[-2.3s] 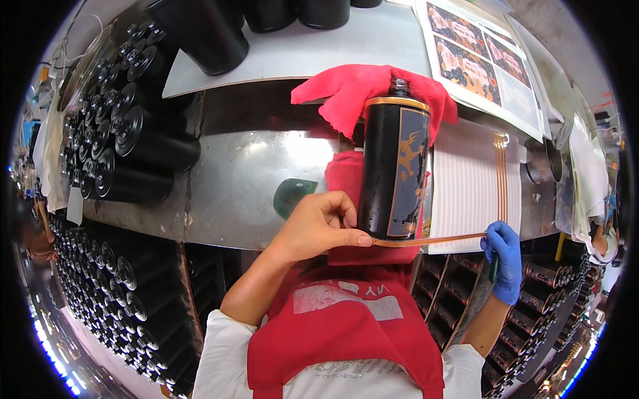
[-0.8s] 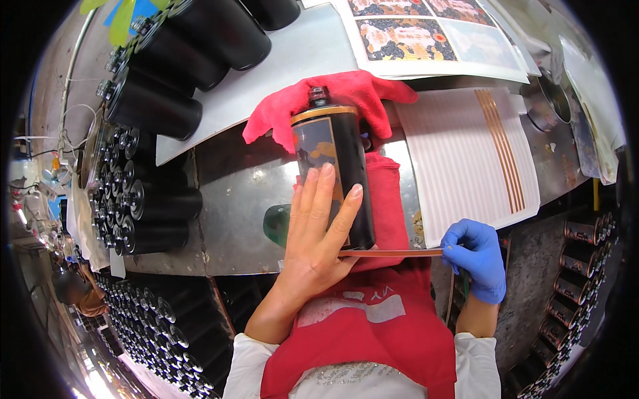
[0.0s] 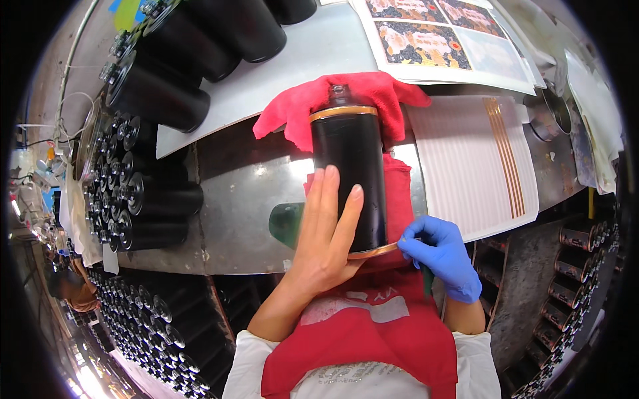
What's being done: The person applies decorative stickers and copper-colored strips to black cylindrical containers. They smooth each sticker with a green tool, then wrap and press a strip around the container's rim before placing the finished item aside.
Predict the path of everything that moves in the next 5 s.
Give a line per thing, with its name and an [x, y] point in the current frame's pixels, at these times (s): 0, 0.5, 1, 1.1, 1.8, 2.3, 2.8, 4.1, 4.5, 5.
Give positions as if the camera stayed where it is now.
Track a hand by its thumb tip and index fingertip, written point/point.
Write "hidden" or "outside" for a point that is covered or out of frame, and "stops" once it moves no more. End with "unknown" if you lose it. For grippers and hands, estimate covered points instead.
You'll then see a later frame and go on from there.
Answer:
copper-colored strip: [371, 252] [353, 255] [356, 256] [357, 255] [364, 254] [355, 252] [356, 253] [361, 252] [353, 254] [355, 251]
green smoothing tool: [427, 280] [402, 293] [420, 281] [421, 280] [409, 280] [408, 279] [409, 278] [437, 261] [400, 266] [389, 264]
left hand: [380, 249]/[356, 186] [375, 258]/[323, 187] [368, 265]/[319, 185] [360, 267]/[316, 185] [355, 246]/[314, 174] [362, 248]/[315, 175] [358, 250]/[317, 172] [375, 249]/[325, 178] [365, 244]/[334, 184] [365, 245]/[334, 184]
right hand: [401, 247]/[403, 245] [375, 253]/[384, 252] [396, 240]/[403, 238] [396, 240]/[402, 238] [383, 239]/[391, 237] [384, 238]/[392, 235] [385, 236]/[394, 235] [430, 256]/[443, 233] [396, 257]/[405, 234] [392, 259]/[399, 233]

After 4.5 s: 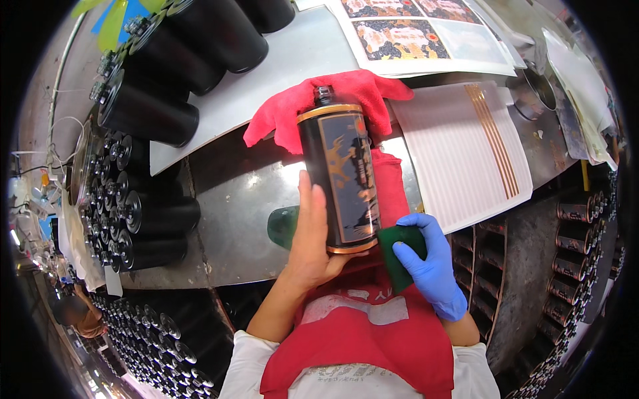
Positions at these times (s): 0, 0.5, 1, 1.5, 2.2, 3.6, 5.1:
black bottle with decorative label and copper bands: [338, 176] [342, 173] [343, 172] [342, 172] [341, 175] [342, 175] [535, 346]
copper-colored strip: [353, 248] [356, 245] [358, 247] [357, 247] [357, 248] [355, 248] [524, 339]
green smoothing tool: [401, 255] [391, 254] [390, 256] [391, 256] [403, 242] [401, 140] [536, 358]
left hand: [364, 238]/[328, 181] [364, 239]/[328, 181] [369, 240]/[332, 181] [363, 237]/[332, 183] [368, 242]/[320, 186] [359, 239]/[321, 184] [415, 236]/[437, 213]
right hand: [396, 248]/[403, 223] [393, 249]/[396, 222] [396, 247]/[399, 220] [394, 249]/[397, 224] [401, 233]/[405, 214] [375, 97]/[370, 92] [550, 353]/[546, 358]

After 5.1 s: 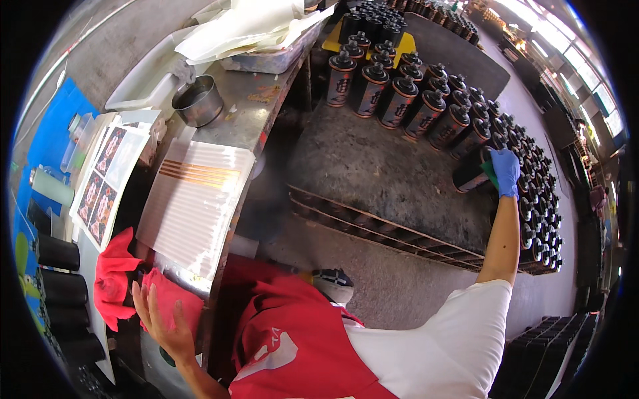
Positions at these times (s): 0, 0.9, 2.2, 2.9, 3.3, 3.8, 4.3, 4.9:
green smoothing tool: [489, 172] hidden [156, 246] [167, 201] [155, 189] [97, 279] [138, 284] [133, 280]
black cylindrical bottle: hidden hidden [115, 315] [138, 308] stops
decorative patterned sticker: [102, 211] [102, 211] [102, 211] [125, 199] [122, 192] [106, 327] [142, 314] [136, 310]
left hand: [174, 302]/[152, 286] [141, 321]/[120, 311] [111, 309]/[92, 302] [142, 316]/[131, 302] [141, 311]/[127, 302] [112, 353]/[118, 319] [122, 315]/[122, 315] [114, 310]/[116, 309]

